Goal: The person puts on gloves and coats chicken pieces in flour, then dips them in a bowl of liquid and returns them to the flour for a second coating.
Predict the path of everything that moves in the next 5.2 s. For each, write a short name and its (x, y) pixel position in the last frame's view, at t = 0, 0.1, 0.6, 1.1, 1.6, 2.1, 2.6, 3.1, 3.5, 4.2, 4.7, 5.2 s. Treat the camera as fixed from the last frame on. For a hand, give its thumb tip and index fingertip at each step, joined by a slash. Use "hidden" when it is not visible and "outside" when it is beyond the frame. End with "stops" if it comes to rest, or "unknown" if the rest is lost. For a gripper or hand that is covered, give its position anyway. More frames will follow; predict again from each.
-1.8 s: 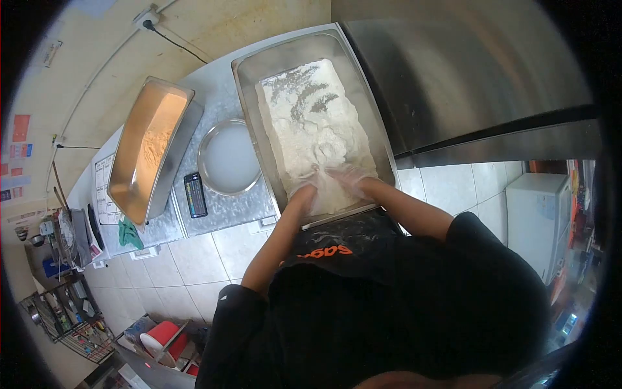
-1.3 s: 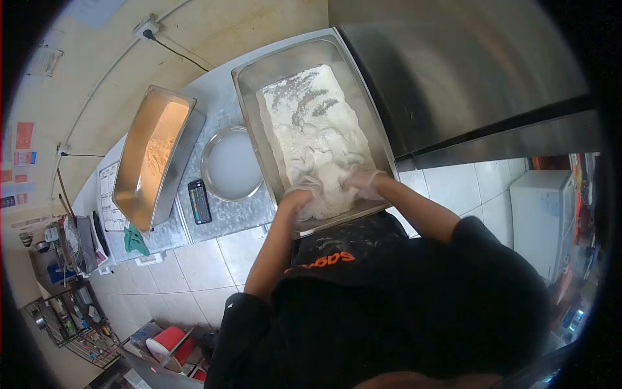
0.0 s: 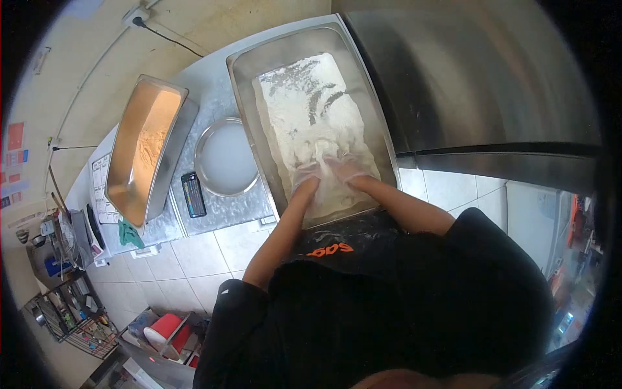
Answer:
left hand: (319, 165)/(316, 163) (313, 164)/(313, 164) (306, 181)/(310, 184) (314, 150)/(309, 142) (307, 129)/(299, 116) (319, 172)/(303, 159) (315, 166)/(318, 176) (308, 176)/(305, 174) (300, 134)/(297, 134) (308, 173)/(296, 164) (318, 191)/(314, 189) (316, 187)/(315, 188)
right hand: (328, 164)/(337, 148) (334, 156)/(336, 154) (353, 160)/(356, 165) (341, 140)/(344, 126) (313, 114)/(313, 94) (333, 167)/(340, 150) (338, 177)/(338, 176) (339, 163)/(336, 151) (324, 135)/(327, 131) (330, 157)/(347, 135) (351, 187)/(351, 184) (333, 178)/(329, 170)

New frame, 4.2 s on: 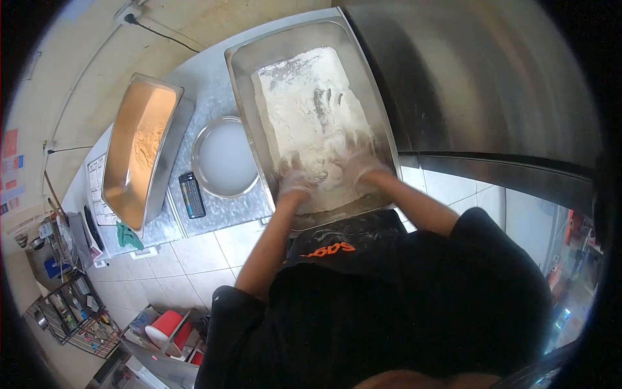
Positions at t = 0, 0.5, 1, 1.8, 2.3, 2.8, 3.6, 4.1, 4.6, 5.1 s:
left hand: (309, 173)/(298, 163) (320, 190)/(316, 188) (318, 187)/(317, 188) (285, 94)/(278, 92) (326, 179)/(307, 150) (321, 182)/(310, 172) (315, 190)/(312, 182) (315, 177)/(315, 178) (297, 145)/(298, 140) (276, 82)/(273, 73)
right hand: (333, 156)/(350, 133) (354, 186)/(353, 183) (338, 180)/(333, 171) (296, 100)/(295, 91) (333, 171)/(336, 148) (341, 181)/(347, 169) (352, 189)/(347, 171) (349, 171)/(347, 152) (321, 114)/(324, 107) (313, 63)/(319, 55)

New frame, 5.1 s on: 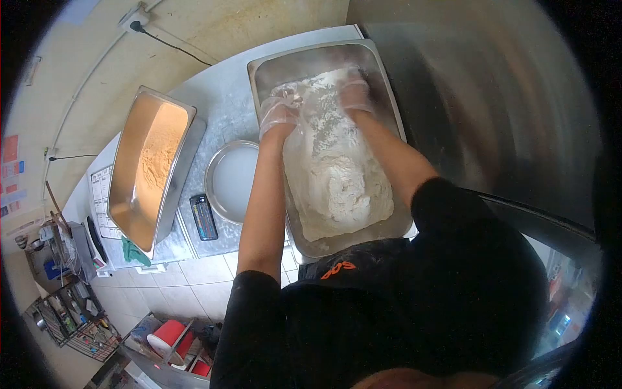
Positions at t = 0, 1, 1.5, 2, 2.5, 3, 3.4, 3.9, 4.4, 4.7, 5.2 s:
left hand: (298, 108)/(293, 97) (334, 219)/(331, 206) (340, 223)/(333, 219) (326, 164)/(317, 165) (316, 149)/(317, 143) (351, 195)/(320, 163) (342, 213)/(326, 181) (347, 204)/(343, 189) (340, 210)/(333, 190) (348, 229)/(345, 219) (337, 224)/(340, 209)
right hand: (333, 87)/(339, 77) (377, 198)/(374, 189) (369, 216)/(373, 210) (342, 166)/(339, 165) (331, 178)/(324, 163) (352, 183)/(360, 173) (350, 198)/(348, 169) (358, 199)/(352, 176) (371, 201)/(359, 174) (373, 210)/(366, 190) (380, 214)/(375, 201)

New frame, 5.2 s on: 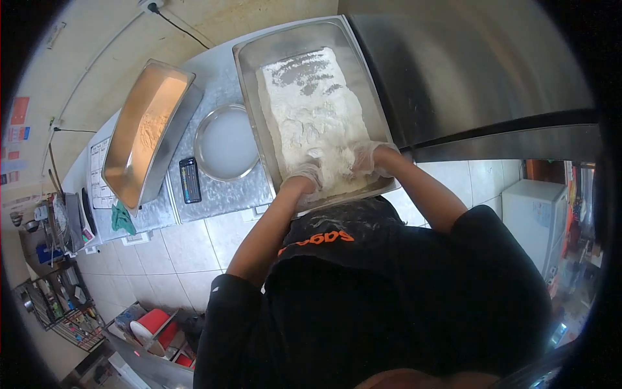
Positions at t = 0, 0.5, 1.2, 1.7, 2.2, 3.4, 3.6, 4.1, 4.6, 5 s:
left hand: (314, 184)/(317, 172) (318, 170)/(315, 155) (311, 168)/(308, 157) (318, 182)/(306, 158) (314, 189)/(313, 185) (322, 172)/(308, 149) (319, 163)/(310, 150) (316, 160)/(313, 151) (311, 144)/(301, 133) (315, 142)/(305, 127)
right hand: (355, 174)/(352, 164) (352, 172)/(351, 160) (350, 166)/(353, 148) (346, 164)/(353, 145) (337, 176)/(333, 168) (348, 158)/(341, 135) (345, 163)/(339, 144) (354, 163)/(358, 161) (338, 156)/(342, 145) (335, 161)/(326, 148)

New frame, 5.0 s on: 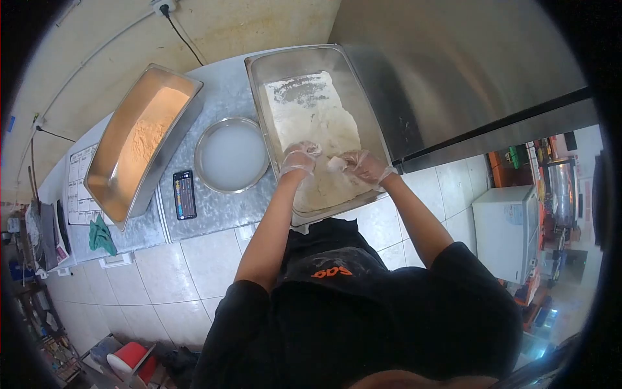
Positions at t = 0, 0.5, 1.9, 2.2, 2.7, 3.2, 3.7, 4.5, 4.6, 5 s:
chicken piece: (336, 164) (330, 176) (327, 142) (249, 134) (225, 160) (230, 162) (212, 145) (265, 111) (291, 112) (296, 124)
left hand: (321, 154)/(310, 141) (312, 171)/(304, 164) (313, 175)/(301, 159) (307, 170)/(302, 161) (311, 168)/(307, 162) (315, 170)/(313, 163) (312, 170)/(309, 164) (318, 149)/(308, 138) (321, 156)/(313, 145) (321, 172)/(312, 162)
right hand: (343, 170)/(334, 159) (344, 180)/(339, 179) (329, 132)/(329, 132) (251, 117)/(251, 115) (227, 159)/(222, 164) (230, 158)/(225, 161) (201, 132)/(203, 130) (265, 88)/(267, 85) (283, 89)/(284, 86) (323, 142)/(317, 121)

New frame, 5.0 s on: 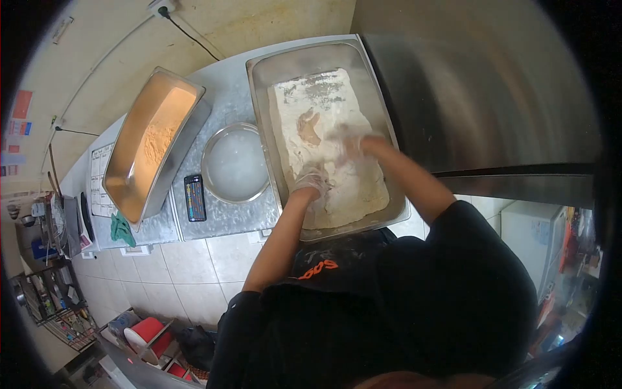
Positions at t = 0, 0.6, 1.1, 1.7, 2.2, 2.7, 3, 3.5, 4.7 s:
chicken piece: hidden hidden (319, 182) (333, 175) (344, 181) (349, 187) (337, 181) (215, 165) (223, 167)
left hand: (331, 184)/(322, 171) (323, 186)/(317, 174) (314, 193)/(313, 186) (328, 183)/(328, 175) (341, 185)/(336, 182) (328, 176)/(314, 160) (357, 179)/(354, 158) (370, 195)/(369, 184) (366, 173)/(361, 162)
right hand: (335, 151)/(329, 128) (363, 186)/(361, 178) (334, 196)/(316, 192) (352, 183)/(347, 171) (355, 183)/(349, 174) (353, 178)/(357, 174) (342, 166)/(347, 162) (210, 156)/(213, 152) (216, 157)/(219, 151)

